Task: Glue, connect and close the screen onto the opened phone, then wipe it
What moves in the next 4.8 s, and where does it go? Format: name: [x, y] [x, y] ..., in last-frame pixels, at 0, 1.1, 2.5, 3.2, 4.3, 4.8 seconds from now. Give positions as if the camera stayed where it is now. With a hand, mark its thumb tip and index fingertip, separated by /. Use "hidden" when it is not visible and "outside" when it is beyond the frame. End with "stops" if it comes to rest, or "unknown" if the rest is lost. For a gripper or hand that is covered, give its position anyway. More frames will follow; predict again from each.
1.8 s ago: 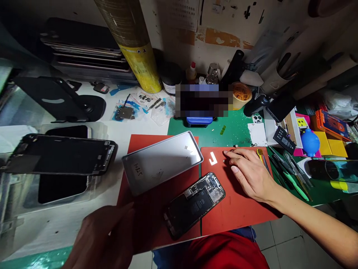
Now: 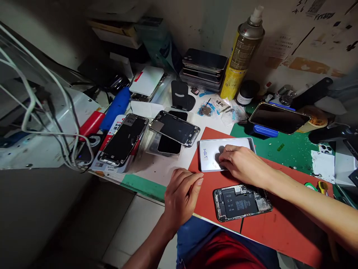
silver metal tray: [227, 154] [229, 151] [216, 160] [218, 162] [215, 162] [215, 162]
small metal bracket: hidden [263, 179] [244, 151] hidden [248, 152] [248, 152]
left hand: [197, 177]/[205, 177] [208, 168]/[212, 169] [191, 182]/[202, 181] [195, 182]/[199, 182] stops
right hand: [226, 161]/[220, 166] [273, 176]/[271, 182] [256, 154]/[250, 156] [245, 154]/[242, 156] [210, 170]/[213, 170] [207, 171]/[206, 173]

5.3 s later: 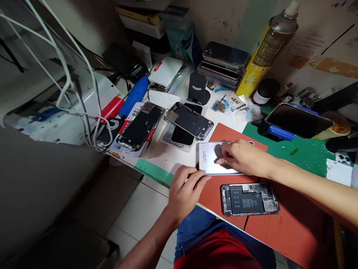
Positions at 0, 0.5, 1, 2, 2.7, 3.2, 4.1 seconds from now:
right hand: [218, 160]/[228, 161] [217, 158]/[222, 165] [272, 142]/[269, 151] [268, 145]/[262, 151] [211, 163]/[213, 165] [220, 157]/[217, 163] [262, 148]/[254, 149]

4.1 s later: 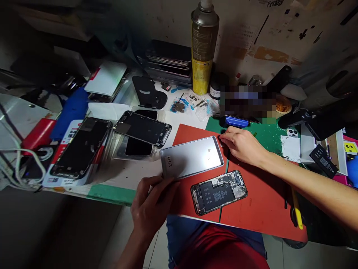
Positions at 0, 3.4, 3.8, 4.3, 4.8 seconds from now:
opened phone with exposed battery: [219, 192] [219, 193] [219, 191] [222, 189] [225, 200]
left hand: [174, 180]/[173, 178] [201, 209]/[197, 180] [206, 209]/[207, 182] [205, 203]/[211, 181] [213, 212]/[214, 196]

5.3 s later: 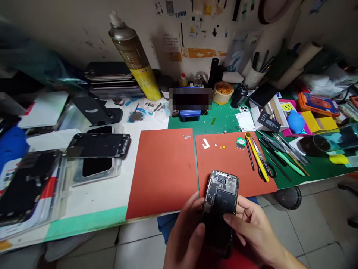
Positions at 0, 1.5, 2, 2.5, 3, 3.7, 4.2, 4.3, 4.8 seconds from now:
opened phone with exposed battery: [219, 211] [245, 233] [243, 229] [243, 228] [243, 227] [237, 224] stops
left hand: [200, 217]/[199, 195] [252, 226]/[243, 210] [248, 222]/[244, 208] [246, 220]/[242, 206] [249, 218]/[243, 204] [242, 215]/[237, 202] [240, 216]/[237, 204] [243, 217]/[237, 202] [241, 220]/[232, 201]
right hand: [224, 215]/[216, 205] [254, 241]/[235, 218] [248, 235]/[236, 218] [249, 231]/[239, 225] [247, 228]/[241, 229] [242, 226]/[235, 224] [252, 207]/[247, 211] [257, 199]/[251, 200] [255, 195]/[250, 203]

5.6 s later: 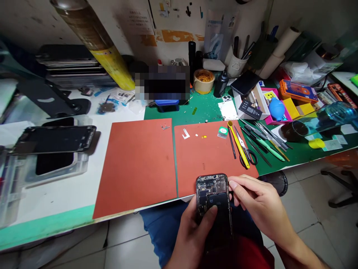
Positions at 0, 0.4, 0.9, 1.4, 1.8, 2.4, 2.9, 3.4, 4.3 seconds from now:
opened phone with exposed battery: [215, 211] [215, 210] [214, 206] [215, 206] [216, 205] [215, 204] [214, 201] [219, 200] [218, 207]
left hand: [218, 203]/[218, 191] [219, 204]/[216, 192] [219, 209]/[214, 193] [222, 219]/[220, 206] [225, 217]/[224, 199] [223, 208]/[225, 195] [219, 206]/[216, 188] [216, 210]/[214, 189] [222, 204]/[216, 190]
right hand: [230, 182]/[223, 188] [230, 179]/[226, 190] [231, 178]/[227, 190] [231, 179]/[227, 190] [231, 180]/[228, 191] [231, 179]/[227, 189] [231, 179]/[225, 187] [234, 180]/[229, 191] [231, 181]/[223, 176]

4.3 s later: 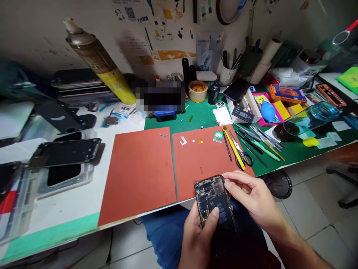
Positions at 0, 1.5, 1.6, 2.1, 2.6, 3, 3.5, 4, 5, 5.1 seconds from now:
opened phone with exposed battery: [215, 208] [215, 204] [215, 204] [217, 206] [210, 205] [213, 206] [211, 208] [193, 195] [184, 183] [184, 183]
thin black adhesive strip: hidden hidden hidden hidden hidden hidden [219, 181] [204, 174] [205, 183] [207, 185]
left hand: [218, 205]/[214, 193] [218, 211]/[212, 194] [218, 214]/[213, 193] [217, 214]/[213, 193] [215, 214]/[207, 197] [216, 210]/[209, 196] [214, 201]/[213, 190] [194, 183]/[194, 176] [185, 173]/[185, 166] [185, 173]/[185, 166]
right hand: [226, 182]/[219, 179] [229, 181]/[225, 186] [230, 183]/[226, 191] [227, 187]/[225, 194] [229, 183]/[225, 187] [229, 183]/[220, 186] [223, 176]/[221, 183] [213, 172]/[211, 178] [224, 182]/[220, 185] [226, 184]/[222, 186]

